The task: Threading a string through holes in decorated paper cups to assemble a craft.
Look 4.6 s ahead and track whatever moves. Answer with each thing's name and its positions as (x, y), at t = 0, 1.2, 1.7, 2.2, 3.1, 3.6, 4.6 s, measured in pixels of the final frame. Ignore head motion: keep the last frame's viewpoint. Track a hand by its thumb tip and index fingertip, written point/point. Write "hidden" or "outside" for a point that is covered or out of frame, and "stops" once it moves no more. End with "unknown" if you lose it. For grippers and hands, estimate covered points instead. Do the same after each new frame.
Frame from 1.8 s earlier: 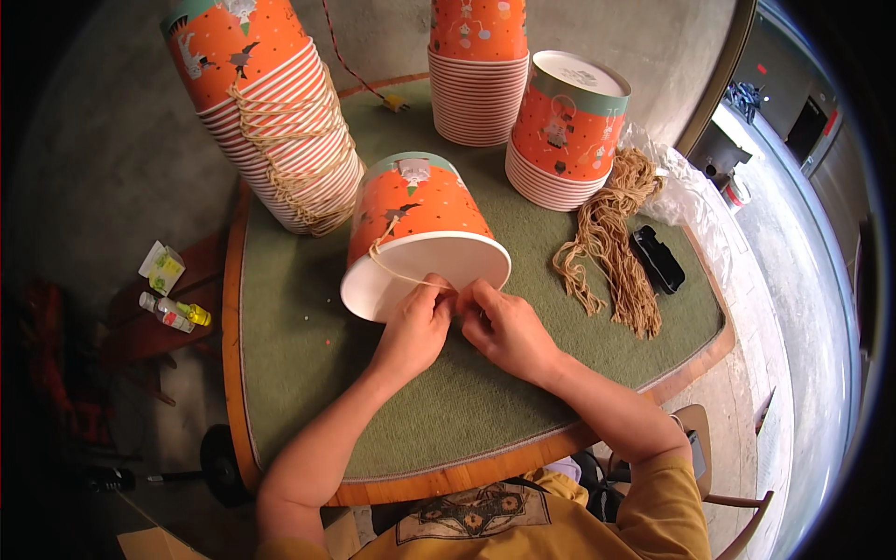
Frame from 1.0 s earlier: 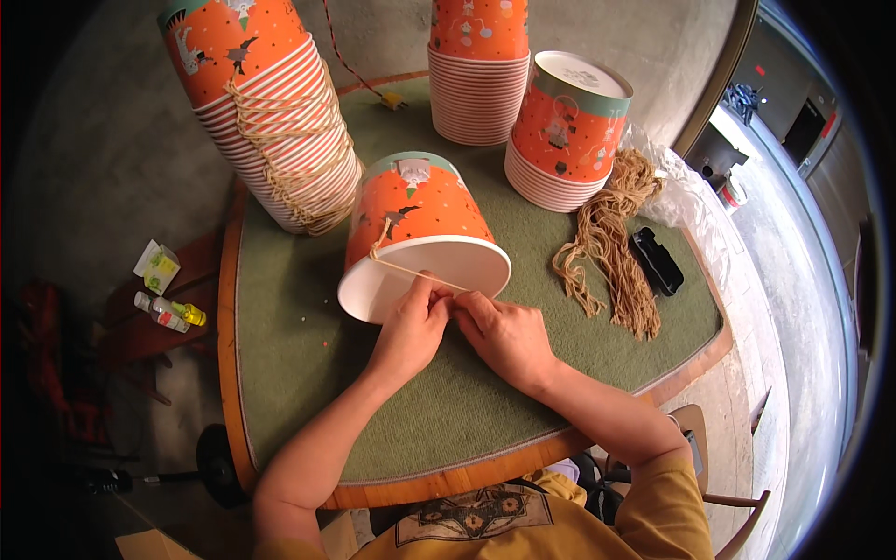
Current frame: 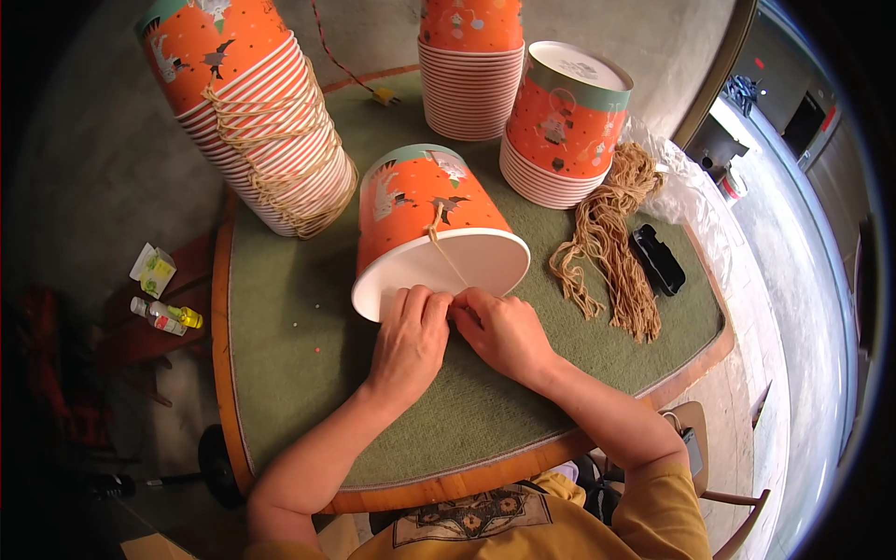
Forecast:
orange decorated paper cup: (435, 231) (426, 229) (429, 230) (429, 229) (422, 229) stops
tan twine string: (447, 259) (431, 261) (435, 261) (435, 260) (421, 264) (418, 267) (414, 270)
left hand: (440, 316)/(448, 298) (425, 314)/(433, 302) (427, 325)/(436, 308) (444, 327)/(438, 309) (434, 317)/(431, 309) stops
right hand: (459, 313)/(465, 309) (459, 314)/(458, 310) (456, 313)/(458, 311) (458, 313)/(459, 309) (463, 327)/(468, 314) stops

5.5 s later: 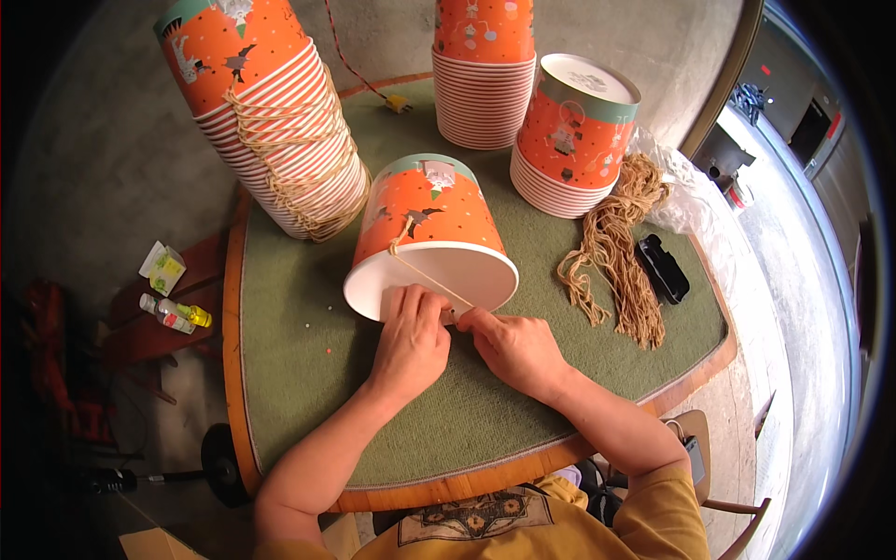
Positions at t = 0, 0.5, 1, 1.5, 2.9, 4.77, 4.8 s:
orange decorated paper cup: (430, 238) (431, 238) (431, 238) (431, 240) (427, 245) (419, 200) (422, 200)
tan twine string: (426, 276) (428, 276) (430, 277) (425, 280) (419, 293) (425, 178) (427, 176)
left hand: (438, 324)/(439, 306) (447, 325)/(443, 309) (438, 326)/(440, 314) (435, 325)/(438, 309) (438, 328)/(437, 307) (435, 283)/(418, 260) (434, 279)/(417, 256)
right hand: (480, 332)/(471, 324) (479, 333)/(472, 324) (477, 336)/(472, 327) (476, 336)/(468, 330) (471, 338)/(468, 329) (461, 265)/(446, 270) (460, 255)/(444, 261)

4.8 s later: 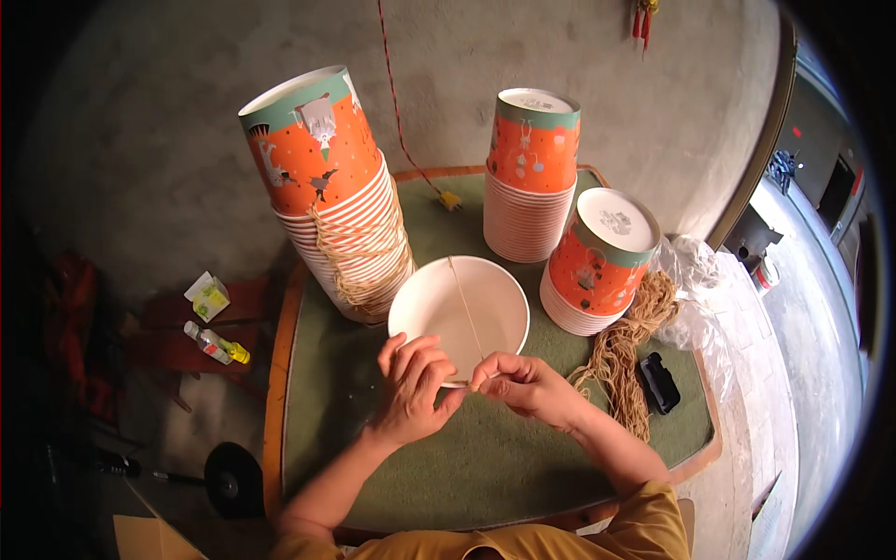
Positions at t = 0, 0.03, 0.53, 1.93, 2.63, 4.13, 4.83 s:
orange decorated paper cup: (459, 319) (461, 320) (464, 310) (427, 357) (446, 331) (454, 77) (306, 47)
tan twine string: (466, 311) (468, 312) (473, 297) hidden hidden (479, 219) (367, 173)
left hand: (462, 386)/(451, 369) (461, 383)/(451, 366) (473, 375)/(473, 357) (363, 302)/(365, 303) (377, 325)/(375, 280) (451, 185)/outside (294, 42)/(232, 14)
right hand: (484, 384)/(472, 385) (484, 378)/(472, 380) (505, 352)/(503, 350) (490, 401)/(492, 383) (513, 339)/(484, 340) (498, 351)/(474, 361) (487, 359)/(469, 364)

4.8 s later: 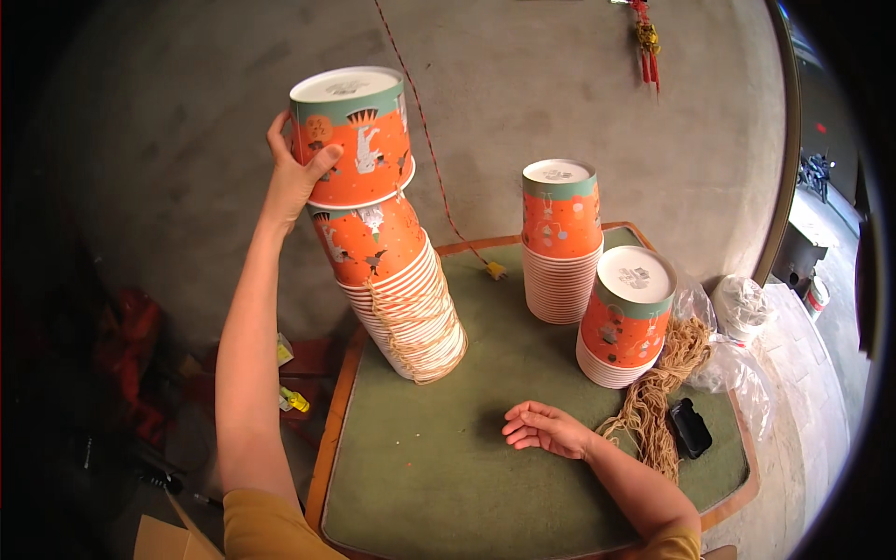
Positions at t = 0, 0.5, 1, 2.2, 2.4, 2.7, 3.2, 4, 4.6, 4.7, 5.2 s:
orange decorated paper cup: (354, 140) (339, 181) (359, 211) (362, 216) (361, 219) (359, 216) (366, 220) stops
tan twine string: (407, 252) (374, 237) (375, 268) (366, 273) stops
left hand: (342, 147)/(288, 113) (293, 201)/(282, 172) (330, 222)/(290, 182) (335, 235)/(297, 183) (334, 239)/(296, 185) (335, 238)/(294, 185) (350, 330)/(356, 320) (380, 352)/(384, 345) (383, 352)/(383, 344) (385, 353)/(385, 344) (394, 353)/(393, 346)
right hand: (523, 413)/(508, 418) (525, 414)/(509, 419) (524, 415)/(509, 420) (524, 417)/(509, 421) (524, 418)/(509, 422) (524, 417)/(509, 421) (522, 419)/(509, 422) (511, 448)/(502, 442) (516, 423)/(514, 416) (517, 419)/(515, 412) (519, 404)/(519, 399)

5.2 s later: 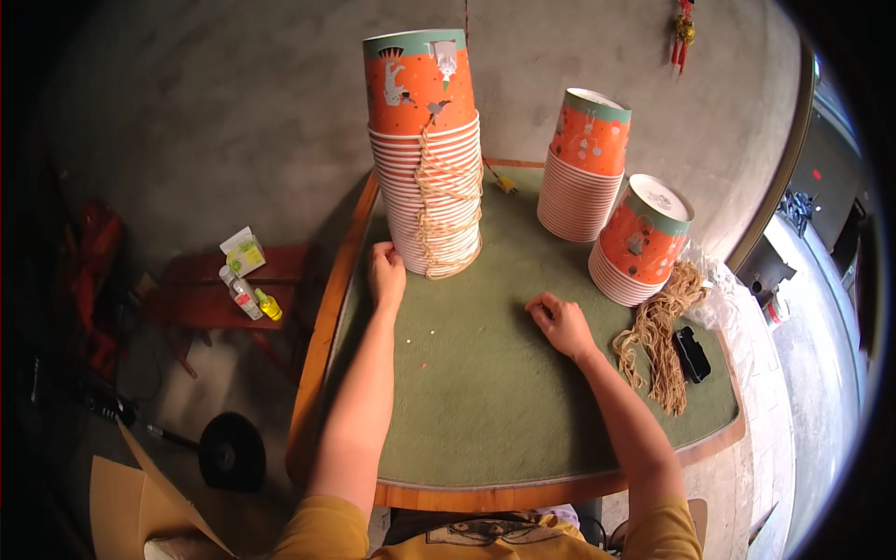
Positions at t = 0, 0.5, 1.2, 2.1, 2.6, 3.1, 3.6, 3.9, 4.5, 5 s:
left hand: (393, 251)/(392, 244) (402, 250)/(397, 234) (406, 254)/(398, 231) (402, 249)/(393, 223) (397, 248)/(390, 224) (393, 247)/(389, 227) (390, 249)/(388, 231) (388, 245)/(383, 230) (381, 249)/(374, 233) (383, 249)/(376, 234)
right hand: (533, 310)/(531, 307) (493, 255)/(492, 248) (485, 241)/(489, 217) (480, 248)/(481, 219) (478, 246)/(484, 220) (487, 245)/(485, 230) (495, 277)/(491, 262) (511, 298)/(503, 279) (536, 306)/(524, 290) (583, 259)/(575, 240)

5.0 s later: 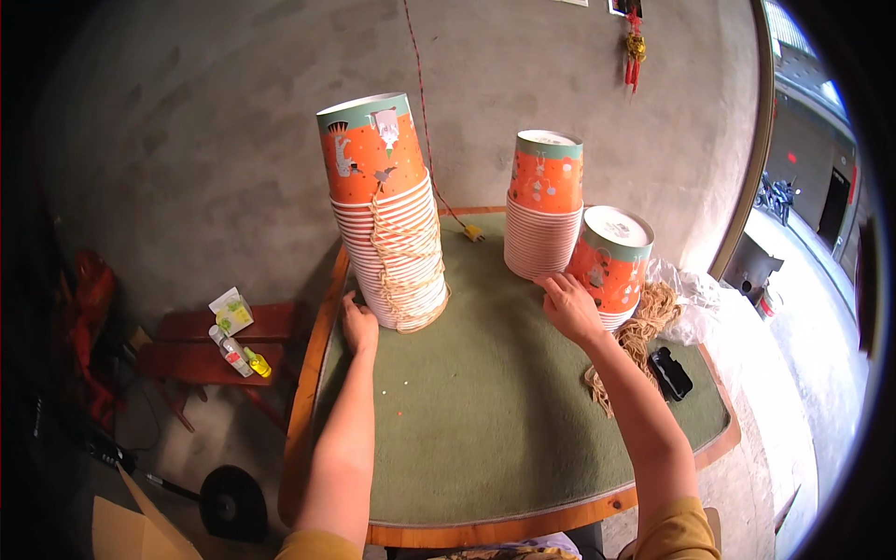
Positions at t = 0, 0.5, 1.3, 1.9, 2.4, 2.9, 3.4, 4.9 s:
left hand: (361, 307)/(354, 294) (349, 294)/(344, 285) (350, 225)/(337, 203) (361, 230)/(335, 206) (359, 230)/(335, 207) (360, 236)/(334, 207) stops
right hand: (549, 298)/(539, 281) (478, 272)/(486, 252) (420, 218)/(437, 191) (417, 225)/(441, 190) stops

